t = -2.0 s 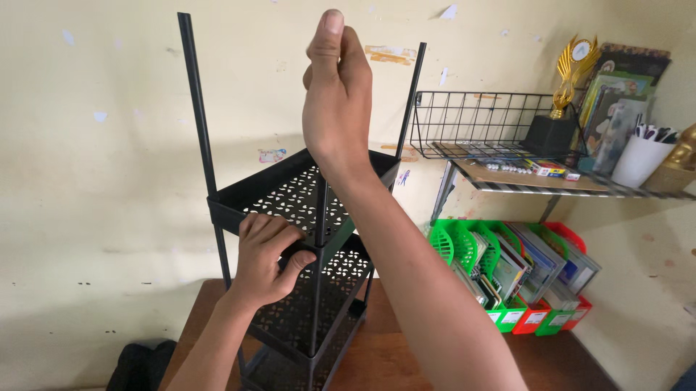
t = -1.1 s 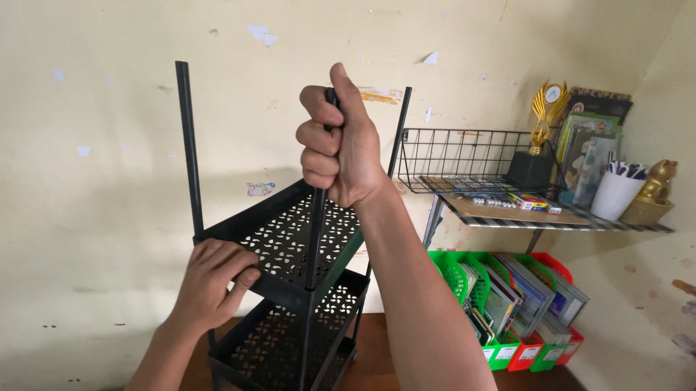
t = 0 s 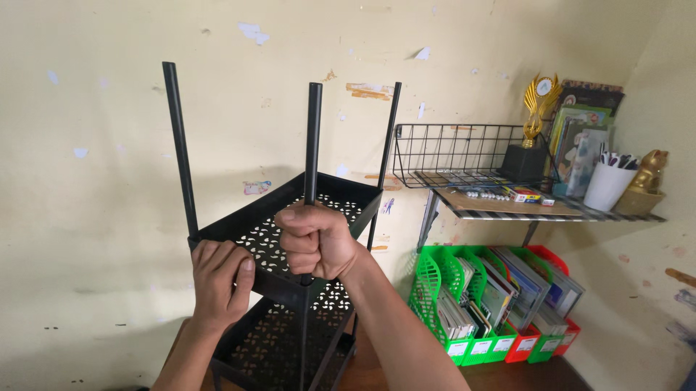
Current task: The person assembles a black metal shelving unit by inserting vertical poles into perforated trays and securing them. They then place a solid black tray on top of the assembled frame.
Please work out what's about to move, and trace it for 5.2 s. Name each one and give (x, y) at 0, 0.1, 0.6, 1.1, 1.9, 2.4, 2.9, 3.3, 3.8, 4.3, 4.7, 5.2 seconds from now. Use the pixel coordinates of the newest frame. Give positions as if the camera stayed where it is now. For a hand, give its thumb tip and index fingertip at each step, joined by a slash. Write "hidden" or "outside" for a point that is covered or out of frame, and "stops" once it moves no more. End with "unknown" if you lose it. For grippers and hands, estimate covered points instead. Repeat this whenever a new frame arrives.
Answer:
black tiered shelving cart: (287, 302) (287, 301) (285, 304) (292, 303) (288, 306) (294, 306) (294, 302) (305, 306) (286, 302) stops
black metal pole: (311, 182) (310, 182) (308, 182) (316, 180) (311, 185) (317, 183) (313, 182) (335, 169) (300, 170) stops
left hand: (250, 259)/(250, 264) (251, 259)/(249, 263) (253, 261)/(250, 265) (257, 261)/(253, 265) (252, 262)/(250, 266) (256, 262)/(254, 268) (254, 258)/(255, 259) (267, 290)/(258, 253) outside outside outside outside
right hand: (283, 207)/(319, 224) (282, 202)/(314, 227) (283, 202)/(314, 229) (300, 127)/(305, 176) (301, 107)/(298, 141) (327, 74)/(332, 123) (329, 84)/(323, 124) (321, 220)/(326, 201) outside outside outside outside

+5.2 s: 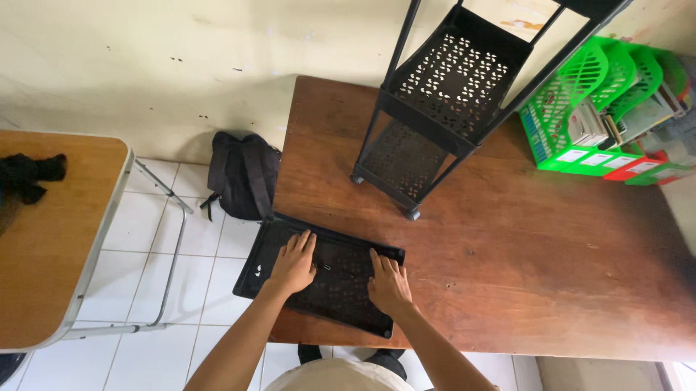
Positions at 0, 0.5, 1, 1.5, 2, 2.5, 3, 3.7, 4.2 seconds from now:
black tiered shelving cart: (457, 78) (457, 78) (457, 78) (457, 78) (457, 78) (457, 78) (457, 78) (457, 78) (486, 57)
black metal pole: (343, 268) (336, 266) (374, 253) (457, 206) (513, 150) (555, 127) (545, 114) (560, 102) outside
left hand: (312, 267)/(311, 235) (305, 261)/(306, 252) (331, 263)/(338, 252) (397, 204)/(395, 191) (431, 151)/(426, 139) (458, 152)/(455, 139) (508, 111)/(503, 79) (475, 98)/(471, 78) outside
right hand: (370, 280)/(374, 249) (371, 275)/(370, 264) (413, 250)/(416, 240) (519, 213)/(511, 203) (586, 161)/(573, 151) (586, 126)/(568, 115) (551, 143)/(546, 122) (633, 114)/(626, 99) outside

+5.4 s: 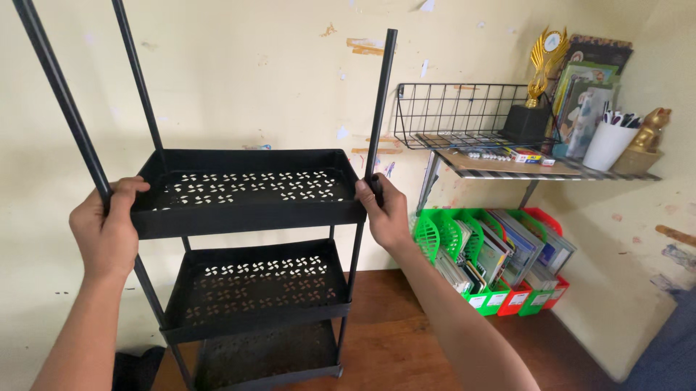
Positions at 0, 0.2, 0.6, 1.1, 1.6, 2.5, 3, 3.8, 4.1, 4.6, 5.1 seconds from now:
black tiered shelving cart: (256, 266) (262, 265) (263, 262) (239, 275) (254, 275) (242, 273) (253, 285) (282, 278) stops
black metal pole: (65, 103) (75, 101) (76, 91) (37, 111) (121, 82) (183, 89) (234, 91) (226, 110) (221, 121) stops
black metal pole: (373, 187) (377, 193) (381, 189) (361, 216) (385, 239) (316, 233) (303, 243) (268, 125) (248, 133) (258, 143) (246, 145)
left hand: (128, 188)/(144, 191) (132, 191)/(149, 205) (155, 192)/(116, 172) (342, 245)/(329, 216) (248, 254)/(242, 256) (176, 235)/(160, 203) (263, 238)/(254, 244) (251, 245)/(258, 234) (257, 247)/(260, 246) (261, 266)/(255, 242) (258, 268)/(257, 246)
right hand: (360, 183)/(361, 194) (367, 186)/(369, 199) (367, 184)/(371, 198) (346, 208)/(343, 218) (337, 222)/(334, 215) (297, 230)/(294, 218) (284, 243)/(286, 227) (291, 25)/outside (246, 59)/(237, 108) (228, 174)/(255, 212) (220, 198)/(261, 215)

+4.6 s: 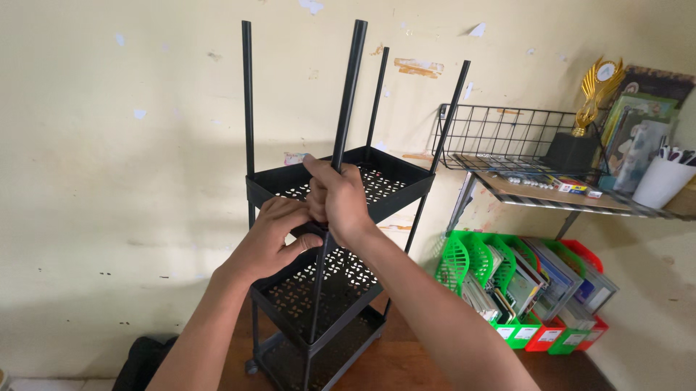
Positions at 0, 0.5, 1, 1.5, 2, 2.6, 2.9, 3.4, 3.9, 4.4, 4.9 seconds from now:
left hand: (324, 243)/(318, 221) (323, 243)/(320, 224) (323, 241)/(316, 225) (320, 238)/(314, 226) (306, 220)/(301, 217) (304, 222)/(301, 222) stops
right hand: (312, 155)/(331, 191) (302, 176)/(335, 195) (306, 167)/(327, 199) (315, 91)/(348, 128) (332, 94)/(339, 134) (372, 16)/(346, 51) (355, 1)/(376, 58) (370, 14)/(362, 65) (341, 125)/(332, 166) (322, 152)/(356, 180) (325, 149)/(351, 179)

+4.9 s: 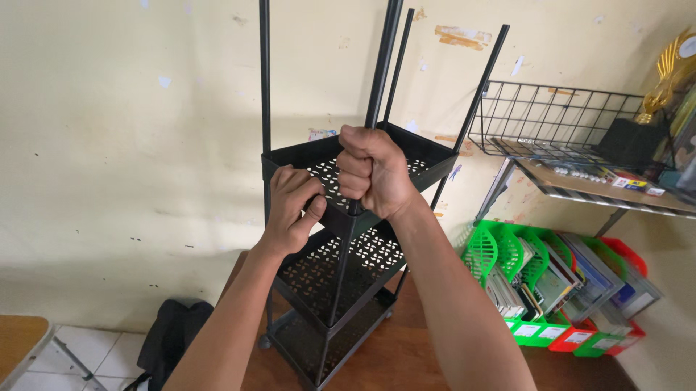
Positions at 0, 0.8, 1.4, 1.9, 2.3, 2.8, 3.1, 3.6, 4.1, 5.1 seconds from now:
black tiered shelving cart: (348, 243) (345, 246) (341, 241) (340, 238) (338, 240) (345, 243) (345, 240) (345, 252) (341, 243) (322, 248)
black metal pole: (398, 67) (398, 67) hidden hidden hidden (412, 27) (401, 48) (471, 72) (492, 71) (540, 100)
black metal pole: (374, 103) (375, 111) (370, 105) (369, 110) (376, 109) (375, 100) (361, 101) (254, 81) (236, 75) (205, 32)
left hand: (325, 200)/(320, 201) (325, 197)/(318, 202) (316, 193)/(313, 196) (318, 193)/(315, 199) (317, 198)/(313, 203) (337, 182)/(335, 173) (365, 174)/(363, 179) (267, 154)/(270, 155) (250, 148)/(263, 150) (390, 270)/(371, 225)
right hand: (348, 122)/(374, 157) (416, 22)/(392, 87) outside outside/(392, 21) outside/(412, 9) (386, 103)/(381, 123) (412, 155)/(415, 159) (450, 201)/(450, 193) (471, 191)/(457, 179) (396, 271)/(395, 225)

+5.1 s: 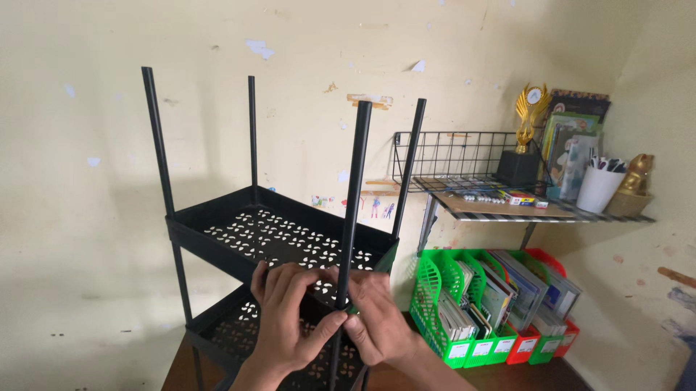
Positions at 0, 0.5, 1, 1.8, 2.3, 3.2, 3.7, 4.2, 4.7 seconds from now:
black tiered shelving cart: (281, 310) (316, 330) (313, 331) (308, 314) (309, 305) (295, 240) (292, 249) (287, 303) (281, 284)
black metal pole: (409, 168) (418, 189) (414, 185) (280, 184) (265, 179) (168, 154) (164, 159) (168, 160) (146, 162)
black metal pole: (159, 143) (238, 147) (253, 147) (340, 147) (343, 144) (370, 132) (372, 134) (382, 150) (376, 144)
left hand: (343, 317)/(323, 280) (278, 291)/(273, 302) (279, 274)/(288, 267) (232, 248)/(231, 231) (269, 236)/(285, 236) (173, 157)/(183, 195) (164, 160)/(179, 196) (163, 154)/(180, 187) (143, 158)/(160, 196)
right hand: (349, 317)/(343, 275) (390, 261)/(416, 232) (394, 256)/(373, 255) (397, 221)/(399, 205) (414, 163)/(414, 158) (420, 153)/(415, 185) (415, 167)/(412, 198) (409, 174)/(408, 207) (395, 171)/(392, 201)

